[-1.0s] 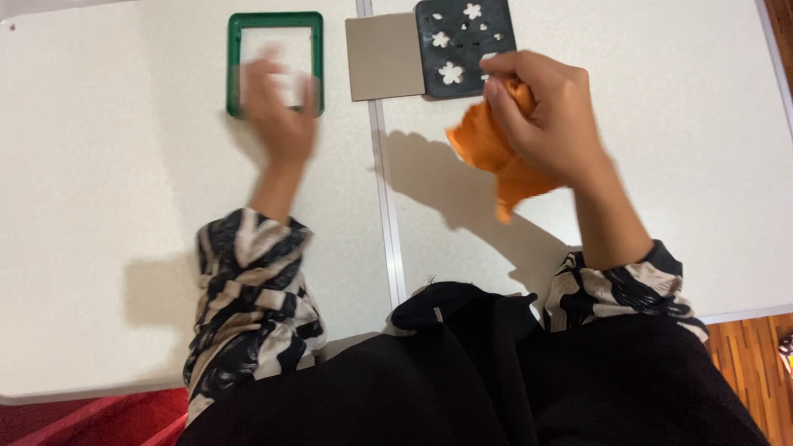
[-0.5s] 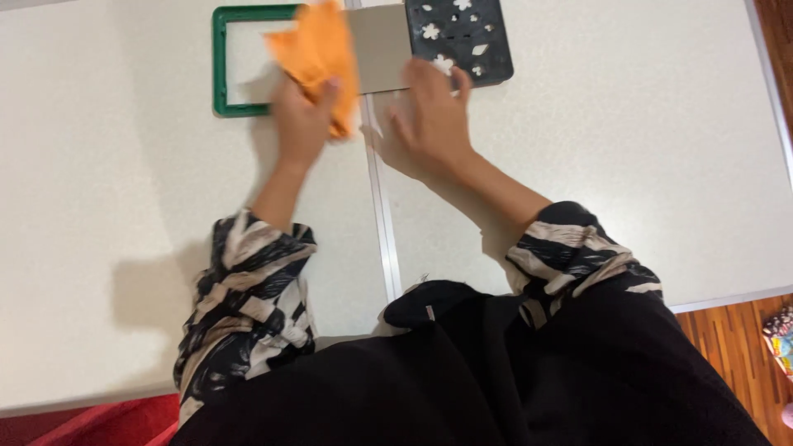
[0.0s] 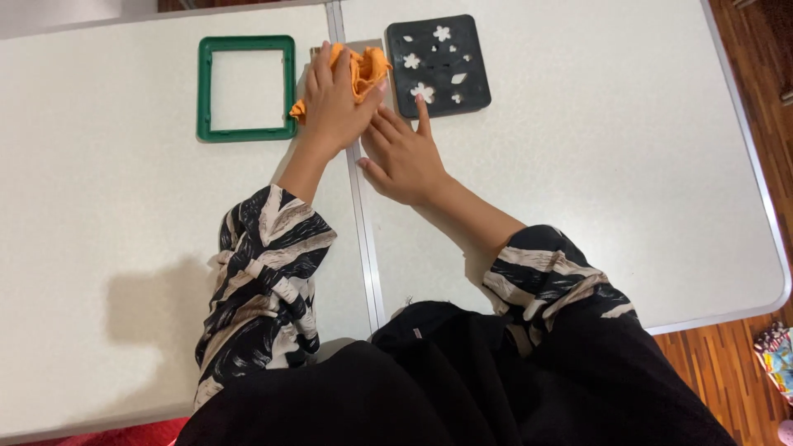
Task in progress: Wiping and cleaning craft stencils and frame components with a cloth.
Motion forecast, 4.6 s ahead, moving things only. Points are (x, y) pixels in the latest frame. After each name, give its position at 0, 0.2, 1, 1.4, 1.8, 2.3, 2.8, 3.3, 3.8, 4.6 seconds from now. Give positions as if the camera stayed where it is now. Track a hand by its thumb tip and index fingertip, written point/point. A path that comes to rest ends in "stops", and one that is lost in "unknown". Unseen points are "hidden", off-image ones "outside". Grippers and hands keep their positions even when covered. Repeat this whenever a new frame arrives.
orange cloth: (359, 74) (359, 67) (357, 27) (360, 11) (345, 18) outside (388, 67) (373, 70) (356, 89) (326, 102)
square mirror pane: (356, 79) (356, 79) (360, 99) (373, 103) (371, 108) (381, 65) (375, 39) (364, 54) (347, 63) (337, 88)
left hand: (378, 92)/(344, 45) (374, 72)/(343, 43) (383, 73)/(341, 43) (373, 71)/(329, 32) (371, 71)/(333, 30) outside (391, 98)/(384, 66) (388, 94)/(382, 52) (409, 121)/(408, 79) (351, 89)/(352, 81)
right hand: (362, 162)/(363, 117) (362, 162)/(364, 116) (360, 161)/(363, 126) (370, 155)/(373, 118) (375, 119)/(384, 103) (390, 104)/(384, 114) (393, 104)/(387, 115) (391, 107)/(386, 112) (397, 108)/(388, 102) (396, 103)/(395, 114)

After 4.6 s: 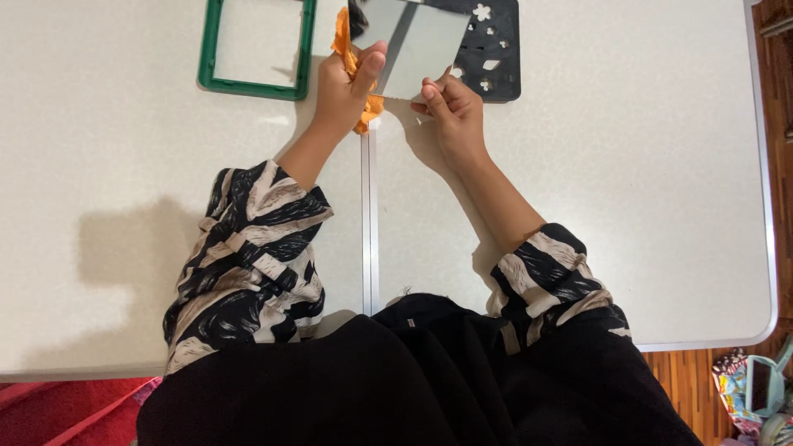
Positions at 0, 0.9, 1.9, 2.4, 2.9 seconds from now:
orange cloth: (352, 68) (364, 50) (358, 81) (360, 88) (369, 95)
left hand: (382, 60)/(383, 51) (411, 81)/(426, 48) (407, 93)/(413, 84) (418, 92)/(419, 75) (421, 95)/(420, 85)
right hand: (426, 85)/(422, 96) (412, 105)/(406, 108) (431, 82)/(439, 104) stops

